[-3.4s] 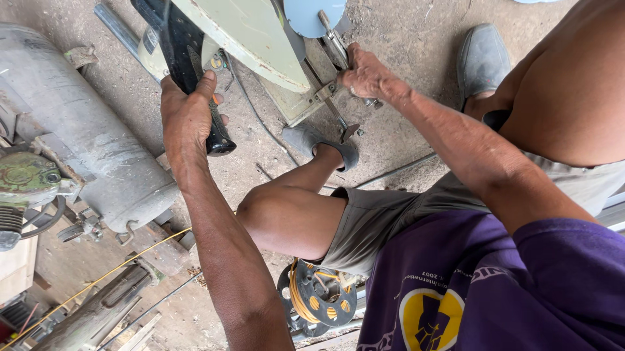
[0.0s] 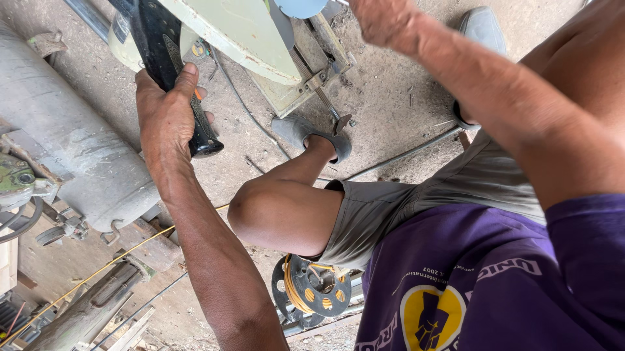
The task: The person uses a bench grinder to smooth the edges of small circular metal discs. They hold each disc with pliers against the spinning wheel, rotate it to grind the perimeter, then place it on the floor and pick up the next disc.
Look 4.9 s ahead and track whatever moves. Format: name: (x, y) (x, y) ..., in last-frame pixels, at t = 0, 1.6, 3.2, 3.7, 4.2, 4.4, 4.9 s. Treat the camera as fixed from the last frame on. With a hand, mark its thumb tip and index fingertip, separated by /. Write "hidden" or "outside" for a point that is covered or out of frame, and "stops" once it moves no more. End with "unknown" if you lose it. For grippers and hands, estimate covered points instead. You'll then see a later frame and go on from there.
light blue metal disc: (300, 6) (301, 6) hidden hidden outside outside outside
silver locking pliers: (343, 3) (330, 17) hidden hidden outside (318, 21) (312, 16)
right hand: (373, 13)/outside (359, 54)/(343, 17) unknown

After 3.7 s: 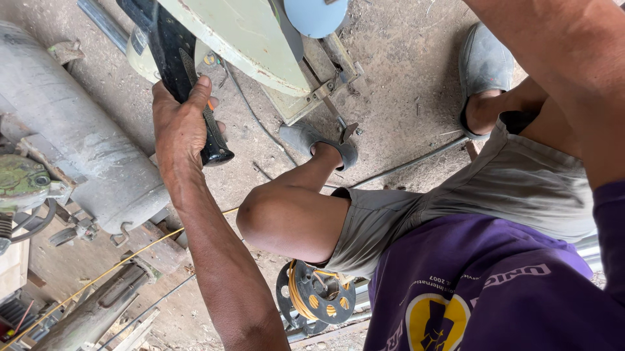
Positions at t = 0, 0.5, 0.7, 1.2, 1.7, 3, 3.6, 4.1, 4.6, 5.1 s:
light blue metal disc: hidden (297, 5) (300, 5) (296, 7) (312, 7) (307, 6) (319, 16) (312, 0) (314, 5) outside
silver locking pliers: hidden (337, 7) (327, 33) (321, 27) (349, 21) (326, 59) (336, 68) (337, 46) (335, 49) (348, 46)

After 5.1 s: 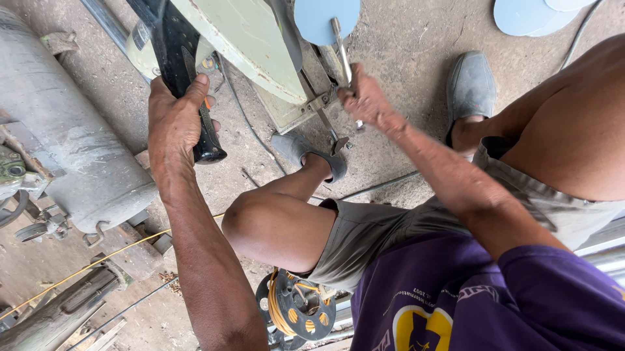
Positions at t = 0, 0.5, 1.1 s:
silver locking pliers: (345, 62) (322, 75) (323, 69)
right hand: (343, 74)/(344, 76) (318, 101)/(326, 88) (322, 96)/(328, 80)

